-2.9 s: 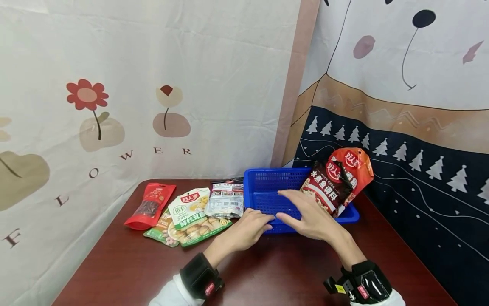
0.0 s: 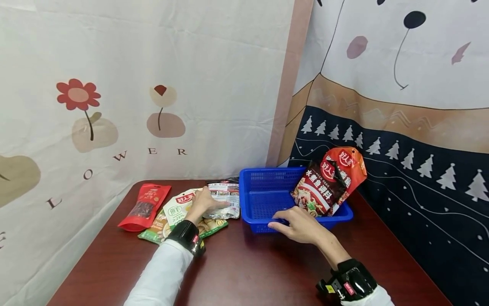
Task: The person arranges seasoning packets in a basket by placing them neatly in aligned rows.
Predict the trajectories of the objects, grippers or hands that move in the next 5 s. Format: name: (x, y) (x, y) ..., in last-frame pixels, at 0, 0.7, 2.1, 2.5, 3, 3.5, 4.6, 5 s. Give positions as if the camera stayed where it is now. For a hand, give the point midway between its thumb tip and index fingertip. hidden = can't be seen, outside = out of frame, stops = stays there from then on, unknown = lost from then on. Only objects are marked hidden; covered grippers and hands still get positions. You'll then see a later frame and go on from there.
purple and white seasoning packet: (222, 200) (223, 194) (213, 163) (230, 166) (248, 176) (264, 188) (275, 179) (271, 182)
left hand: (219, 199) (220, 198) (207, 174) (222, 177) (236, 186) (246, 195) (266, 202) (264, 205)
right hand: (271, 227) (271, 227) (272, 227) (271, 210) (282, 167) (282, 168) (295, 159) (291, 164)

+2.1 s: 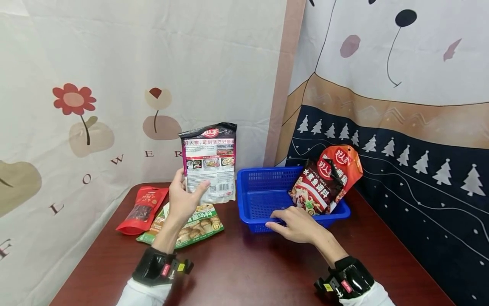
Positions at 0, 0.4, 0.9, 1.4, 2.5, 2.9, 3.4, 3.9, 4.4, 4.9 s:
purple and white seasoning packet: (209, 164) (226, 167) (243, 176) (260, 188) (270, 178) (267, 182) (264, 182) (254, 171) (248, 170) (257, 183)
left hand: (204, 175) (218, 178) (232, 186) (242, 195) (262, 202) (261, 205) (257, 200) (247, 191) (247, 194) (247, 206)
right hand: (270, 226) (269, 210) (278, 167) (277, 168) (290, 158) (287, 163) (285, 165) (280, 165) (294, 157) (287, 163)

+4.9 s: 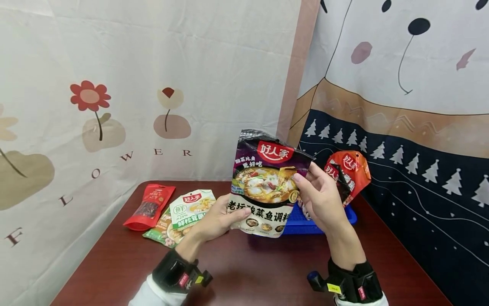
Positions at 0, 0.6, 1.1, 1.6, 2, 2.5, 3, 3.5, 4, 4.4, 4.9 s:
purple and white seasoning packet: (266, 184) (273, 194) (273, 198) (288, 184) (309, 172) (309, 178) (308, 185) (304, 187) stops
left hand: (254, 206) (256, 217) (257, 227) (261, 207) (269, 211) (272, 225) stops
right hand: (296, 166) (292, 174) (289, 174) (308, 160) (334, 152) (329, 160) (324, 168) (318, 172) (317, 172) (315, 186) (317, 186)

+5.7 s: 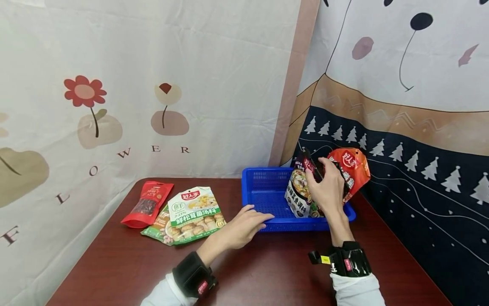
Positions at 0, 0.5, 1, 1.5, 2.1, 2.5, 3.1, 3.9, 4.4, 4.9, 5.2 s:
green and white mushroom soup packet: (194, 215) (194, 215) (194, 215) (194, 215) (194, 215) (194, 215) (196, 215) (200, 210) (202, 202) (207, 193) (213, 196)
left hand: (271, 223) (269, 223) (268, 223) (257, 216) (191, 188) (180, 194) (178, 199) (180, 185) (188, 173) (196, 166) (201, 167)
right hand: (316, 164) (287, 179) (274, 216) (273, 223) stops

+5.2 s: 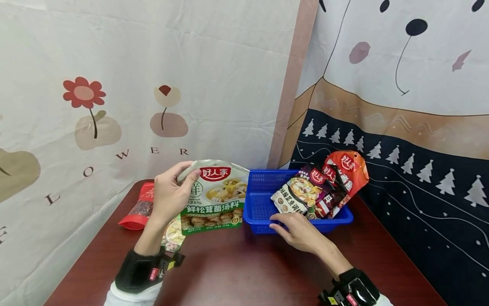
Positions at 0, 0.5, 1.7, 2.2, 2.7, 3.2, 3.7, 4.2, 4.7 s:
green and white mushroom soup packet: (214, 197) (224, 202) (243, 222) (248, 220) (278, 201) (325, 175) (326, 167) (299, 179) (290, 189)
left hand: (200, 169) (210, 172) (236, 188) (239, 187) (237, 180) (263, 206) (275, 226) stops
right hand: (271, 225) (270, 220) (260, 210) (263, 206) (302, 186) (356, 162) (359, 156) (321, 177) (308, 181)

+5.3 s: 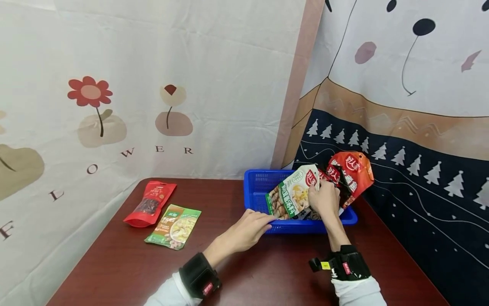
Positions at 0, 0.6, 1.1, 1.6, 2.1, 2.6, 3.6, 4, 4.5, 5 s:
green and white mushroom soup packet: (294, 194) (291, 200) (289, 201) stops
left hand: (277, 224) (276, 225) (276, 225) (276, 225) (277, 225) (276, 225) (192, 188) (164, 190) (151, 204) (150, 208)
right hand: (316, 189) (320, 202) (319, 203) (318, 203) (310, 187) (283, 203) (277, 227) stops

